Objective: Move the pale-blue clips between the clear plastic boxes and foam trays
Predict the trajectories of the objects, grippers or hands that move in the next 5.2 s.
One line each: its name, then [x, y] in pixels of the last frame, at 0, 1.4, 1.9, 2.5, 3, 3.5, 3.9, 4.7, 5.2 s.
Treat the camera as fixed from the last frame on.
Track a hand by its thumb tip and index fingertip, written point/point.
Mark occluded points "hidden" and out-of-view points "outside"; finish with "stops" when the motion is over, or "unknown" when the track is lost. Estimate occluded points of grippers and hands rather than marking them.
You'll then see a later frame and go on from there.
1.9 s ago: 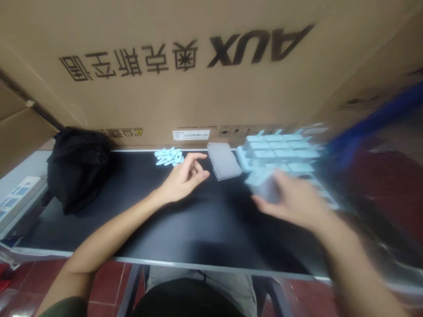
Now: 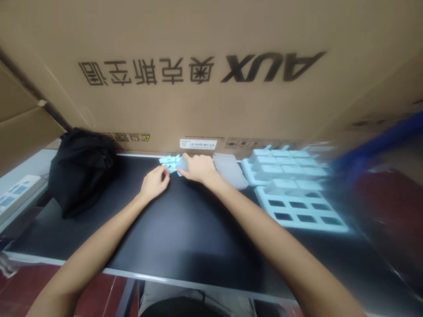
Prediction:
clear plastic popsicle mold: [296, 191] [296, 191] [296, 191] [307, 192] [355, 196] [223, 173] [196, 164] [209, 160] [224, 160]
pale-blue mold lid: [299, 186] [299, 186] [299, 186] [311, 184] [367, 185] [217, 166] [189, 165] hidden hidden
pale-blue popsicle stick: hidden hidden hidden hidden hidden [212, 158] [183, 162] hidden hidden
left hand: [167, 176]/[169, 175] [174, 180]/[176, 179] [173, 180]/[174, 181] [173, 180]/[174, 181] [170, 177]/[171, 178] [185, 178]/[183, 166] [182, 170]/[182, 164] [173, 169]/[175, 166] [173, 168]/[175, 167]
right hand: [178, 169]/[185, 159] [321, 168]/[335, 153] unknown

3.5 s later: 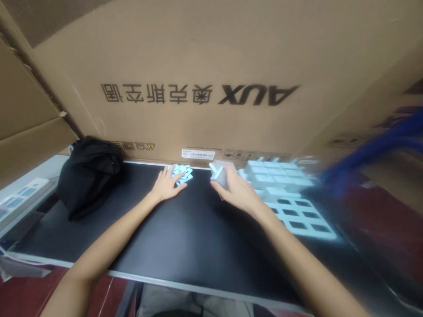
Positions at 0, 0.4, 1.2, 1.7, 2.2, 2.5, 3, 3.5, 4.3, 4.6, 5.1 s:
clear plastic popsicle mold: [222, 179] [199, 171] [210, 168] [223, 169] hidden hidden hidden hidden hidden hidden hidden
clear plastic popsicle mold: [276, 196] [276, 196] [276, 196] [276, 196] [276, 196] [276, 196] [276, 197] [242, 209] [224, 218] stops
pale-blue mold lid: [217, 173] [192, 172] hidden hidden hidden hidden hidden hidden hidden hidden hidden
pale-blue mold lid: [278, 190] [278, 190] [278, 190] [278, 190] [278, 190] [278, 190] [277, 190] [240, 199] [219, 209] [222, 208] [209, 186]
pale-blue popsicle stick: [212, 166] [186, 170] hidden hidden hidden hidden hidden hidden hidden hidden hidden
pale-blue popsicle stick: hidden hidden hidden hidden hidden hidden hidden [234, 190] [180, 165] hidden hidden
left hand: [186, 185]/[185, 173] [185, 177]/[184, 172] [176, 176]/[178, 173] [175, 175]/[177, 174] [177, 175]/[179, 175] [181, 188]/[179, 189] [177, 190]/[180, 190] [207, 193]/[209, 186] [182, 166]/[182, 163] [220, 217]/[217, 209] [204, 187]/[197, 197]
right hand: [215, 181]/[220, 172] [195, 176]/[202, 167] [209, 174]/[212, 165] [227, 180]/[225, 173] [282, 189]/[291, 185] [259, 196]/[275, 204] [262, 195]/[276, 198] [233, 210]/[243, 206] [214, 223]/[222, 217] [219, 223]/[219, 215] [220, 222]/[222, 215]

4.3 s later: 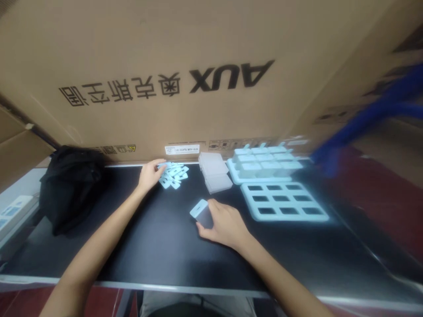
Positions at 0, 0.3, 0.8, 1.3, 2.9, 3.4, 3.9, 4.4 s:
clear plastic popsicle mold: [205, 217] [205, 217] [206, 214] [218, 196] hidden hidden hidden hidden
pale-blue mold lid: [199, 209] [199, 209] [184, 187] [169, 166] hidden hidden hidden hidden
left hand: [166, 166]/[166, 163] [202, 216]/[201, 207] [185, 186]/[180, 197] [168, 165]/[169, 162] [200, 195]/[204, 195] [200, 197]/[204, 198] [201, 198]/[204, 199] [171, 177]/[172, 173]
right hand: [201, 221]/[207, 214] [204, 221]/[204, 213] [207, 219]/[208, 212] [219, 204]/[218, 183] unknown

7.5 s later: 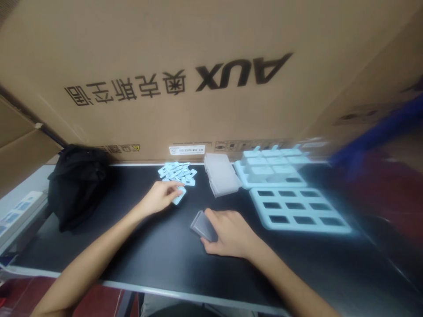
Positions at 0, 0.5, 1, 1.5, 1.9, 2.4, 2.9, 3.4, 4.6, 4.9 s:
clear plastic popsicle mold: [204, 227] [200, 233] [200, 230] [162, 188] [142, 172] [145, 168] stops
clear plastic popsicle mold: [280, 176] [280, 176] [280, 176] [280, 176] [280, 176] [280, 176] [279, 176] [279, 176] [222, 212] [203, 222]
pale-blue mold lid: [179, 195] [191, 176] hidden hidden hidden hidden hidden hidden hidden hidden
pale-blue mold lid: [282, 169] [282, 169] [282, 169] [282, 169] [282, 169] [282, 169] [282, 168] [282, 168] [213, 203] [193, 216]
pale-blue popsicle stick: hidden hidden hidden hidden hidden hidden hidden hidden [208, 193] [182, 209]
left hand: [182, 192]/[184, 189] [191, 178]/[190, 174] [195, 202]/[197, 192] [154, 195]/[154, 184] [138, 177]/[138, 171] [142, 173]/[142, 166] [177, 192]/[177, 178] [185, 190]/[186, 178] [184, 208]/[189, 197] [173, 204]/[172, 205]
right hand: [206, 238]/[210, 224] [202, 245]/[205, 229] [201, 242]/[204, 227] [203, 228]/[202, 214] [219, 228]/[214, 224] [283, 175]/[298, 170] unknown

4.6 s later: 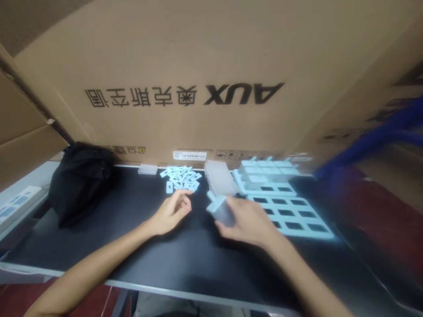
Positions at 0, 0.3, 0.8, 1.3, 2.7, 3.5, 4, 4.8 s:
clear plastic popsicle mold: [224, 213] [205, 223] [202, 231] [202, 232] [201, 231] [197, 234] [143, 179] [147, 176]
pale-blue mold lid: [216, 204] [196, 216] [194, 224] [196, 219] [174, 174] hidden hidden hidden
pale-blue popsicle stick: [211, 195] [186, 209] [172, 181] hidden hidden hidden hidden hidden
left hand: [190, 207]/[194, 198] [178, 204]/[176, 205] [173, 183]/[174, 181] [195, 222]/[198, 214] [176, 174]/[175, 175] [191, 247]/[199, 229] [137, 185]/[135, 177] [151, 181]/[151, 175]
right hand: [221, 218]/[229, 209] [202, 233]/[207, 222] [199, 244]/[204, 229] [198, 245]/[199, 227] [200, 242]/[205, 229] [196, 247]/[200, 230] [204, 224]/[208, 220] [245, 196]/[245, 201]

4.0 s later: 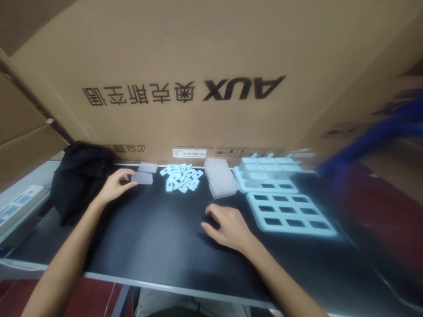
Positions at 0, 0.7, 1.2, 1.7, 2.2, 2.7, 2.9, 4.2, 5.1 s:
clear plastic popsicle mold: [256, 181] [256, 181] [256, 181] [255, 182] [256, 181] [244, 188] [202, 219] [202, 226] [197, 233]
pale-blue mold lid: [258, 175] [258, 175] [258, 175] [257, 175] [257, 173] [246, 177] [194, 211] [195, 216] [169, 199]
left hand: [136, 183]/[135, 176] [150, 179]/[150, 174] [166, 176]/[166, 175] [150, 181]/[149, 171] [150, 180]/[149, 173] [161, 180]/[164, 169] [189, 202]/[196, 187] [201, 223]/[203, 211] [168, 205]/[164, 204]
right hand: [203, 221]/[207, 218] [244, 192]/[243, 198] [255, 181]/[265, 180] [243, 180]/[255, 188] [245, 180]/[259, 183] [231, 192]/[246, 191] [198, 226]/[203, 213] [195, 238]/[198, 218] [198, 249]/[201, 232]

